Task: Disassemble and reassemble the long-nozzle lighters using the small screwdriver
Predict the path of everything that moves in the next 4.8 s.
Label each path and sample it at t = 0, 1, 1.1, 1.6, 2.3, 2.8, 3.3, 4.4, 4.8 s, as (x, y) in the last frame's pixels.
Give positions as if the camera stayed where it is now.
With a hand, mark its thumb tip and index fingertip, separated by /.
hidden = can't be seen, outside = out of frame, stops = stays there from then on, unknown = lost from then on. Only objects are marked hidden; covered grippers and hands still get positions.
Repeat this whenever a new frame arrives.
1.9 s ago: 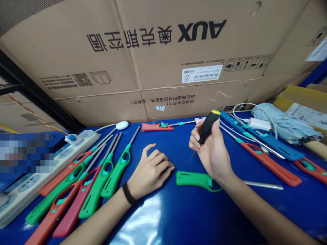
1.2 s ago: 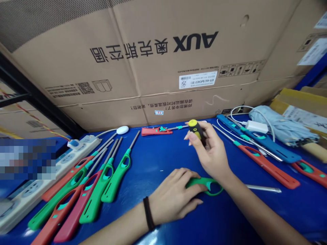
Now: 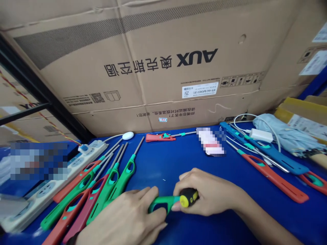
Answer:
black and yellow screwdriver: (189, 197) (181, 200) (182, 193) (180, 201) (216, 173) (192, 161) (199, 162) stops
green long-nozzle lighter body: (161, 204) (156, 204) (160, 197) (158, 207) (152, 170) (163, 175) (161, 185) (168, 181) (164, 184)
metal lighter nozzle with teal collar: hidden hidden hidden hidden (178, 155) (152, 137) (168, 143) (179, 148) (177, 147)
left hand: (159, 221)/(156, 225) (154, 216)/(153, 221) (157, 213)/(157, 218) (151, 224)/(152, 227) (157, 179)/(154, 187) (161, 157)/(167, 163) (168, 183)/(167, 189) (170, 185)/(173, 186) (166, 171)/(167, 177)
right hand: (176, 212)/(180, 207) (173, 213)/(176, 207) (169, 212)/(173, 203) (169, 220)/(179, 213) (193, 166)/(194, 161) (188, 162)/(189, 158) (168, 174)/(170, 183) (169, 180)/(174, 179) (169, 173)/(175, 176)

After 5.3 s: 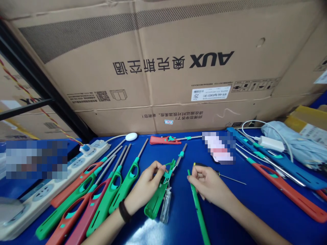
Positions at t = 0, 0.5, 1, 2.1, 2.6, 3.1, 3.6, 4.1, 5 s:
green long-nozzle lighter body: (160, 191) (168, 192) (167, 191) (171, 177) (170, 169) (170, 171) (169, 172) (169, 172) (175, 184)
green lighter casing half: (198, 206) (209, 214) (207, 213) stops
clear lighter fuel tank: (166, 206) (177, 207) (176, 210) (177, 196) (167, 195) hidden hidden hidden hidden
metal lighter nozzle with teal collar: (181, 156) (187, 156) (198, 154) (212, 153) (208, 153) stops
small teal lighter trigger: hidden (175, 174) (175, 177) (175, 169) (172, 163) (172, 165) (171, 165) (171, 165) (181, 172)
left hand: (166, 165)/(165, 174) (173, 170)/(173, 170) (174, 170)/(172, 174) (184, 192)/(178, 180) (179, 180)/(178, 180) (182, 179)/(181, 188) (180, 180)/(176, 193) (181, 179)/(184, 186) (179, 178)/(177, 183)
right hand: (187, 178)/(196, 182) (183, 166)/(182, 173) (189, 160)/(188, 161) (195, 159)/(193, 158) (196, 157)/(193, 156) (196, 157)/(194, 155) (195, 156)/(193, 156) (196, 156)/(193, 156) (196, 160)/(197, 161)

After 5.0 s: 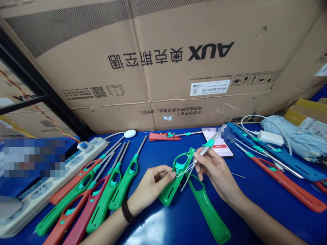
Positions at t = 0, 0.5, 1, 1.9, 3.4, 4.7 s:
green long-nozzle lighter body: (175, 179) (173, 176) (173, 174) (171, 170) (160, 168) (158, 165)
clear lighter fuel tank: hidden (162, 176) (161, 174) (159, 170) hidden hidden
metal lighter nozzle with teal collar: (208, 146) (227, 167) (225, 159) (209, 150) (191, 154) (191, 154)
small teal lighter trigger: (180, 167) (182, 168) hidden hidden (193, 170) (193, 171)
left hand: (178, 173)/(176, 178) (174, 175)/(174, 175) (173, 171)/(174, 169) (171, 167)/(171, 166) (161, 174)/(164, 165) (154, 170)/(158, 169)
right hand: (195, 154)/(196, 156) (181, 172)/(180, 168) (187, 161)/(191, 166) (195, 149)/(198, 149) (194, 154)/(195, 144) (197, 174)/(193, 171)

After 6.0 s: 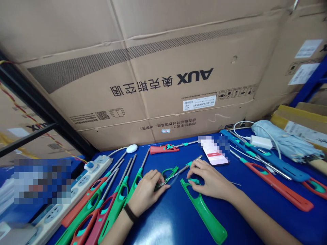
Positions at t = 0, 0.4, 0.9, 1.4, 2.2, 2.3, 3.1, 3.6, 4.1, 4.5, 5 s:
green long-nozzle lighter body: (166, 177) (167, 176) (158, 189) (168, 193) (173, 189) (172, 189) (177, 195) (180, 197) stops
clear lighter fuel tank: (159, 185) (160, 199) (162, 223) stops
metal lighter nozzle with teal collar: (189, 165) (189, 165) (191, 166) (198, 172) (198, 170) (198, 169) (195, 167) stops
left hand: (168, 184)/(164, 184) (173, 192)/(172, 188) (164, 204)/(161, 196) (172, 197)/(173, 187) (177, 192)/(175, 184) (175, 189)/(175, 184) (177, 192)/(178, 188) (179, 193)/(177, 192) (179, 193)/(177, 194) stops
right hand: (193, 180)/(189, 180) (185, 183)/(179, 180) (170, 186)/(168, 181) (180, 188)/(180, 190) (186, 186)/(186, 188) (186, 186)/(186, 188) (184, 189)/(184, 190) (182, 186)/(183, 189) (182, 187)/(182, 189) (182, 185)/(184, 187) (184, 190)/(182, 191)

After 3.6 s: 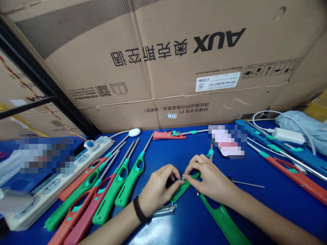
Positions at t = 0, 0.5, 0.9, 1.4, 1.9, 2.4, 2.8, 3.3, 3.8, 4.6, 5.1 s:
right hand: (187, 175)/(187, 178) (186, 175)/(187, 178) (187, 173)/(188, 176) (189, 179)/(186, 180) (189, 181)/(186, 180) (190, 178)/(191, 179) (188, 184)/(185, 181) (189, 181)/(185, 181) (186, 180)/(186, 182) (187, 175)/(188, 178) (189, 179)/(187, 182)

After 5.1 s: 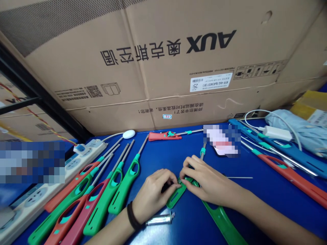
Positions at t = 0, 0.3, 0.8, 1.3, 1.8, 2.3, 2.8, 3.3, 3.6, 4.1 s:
green long-nozzle lighter body: (179, 191) (178, 192) (177, 191) (175, 192) (174, 191) (176, 194) (176, 195) (171, 178) (175, 172) (178, 170)
metal lighter nozzle with teal collar: (203, 152) (203, 152) (203, 152) (203, 152) (203, 152) (203, 152) (203, 152) (202, 147) (203, 144) (199, 146)
left hand: (177, 184)/(177, 186) (177, 184)/(177, 185) (179, 187)/(182, 184) (176, 183)/(178, 188) (176, 181)/(177, 184) (175, 175)/(174, 177) (177, 189)/(181, 187) (176, 173)/(177, 172) (181, 178)/(181, 178) (183, 186)/(189, 182)
right hand: (185, 180)/(183, 183) (184, 181)/(182, 183) (186, 185)/(184, 182) (186, 186)/(184, 183) (186, 185)/(187, 183) (185, 189)/(185, 185) (185, 188)/(186, 183) (180, 174)/(182, 172) (192, 170)/(191, 168) (198, 180)/(191, 181)

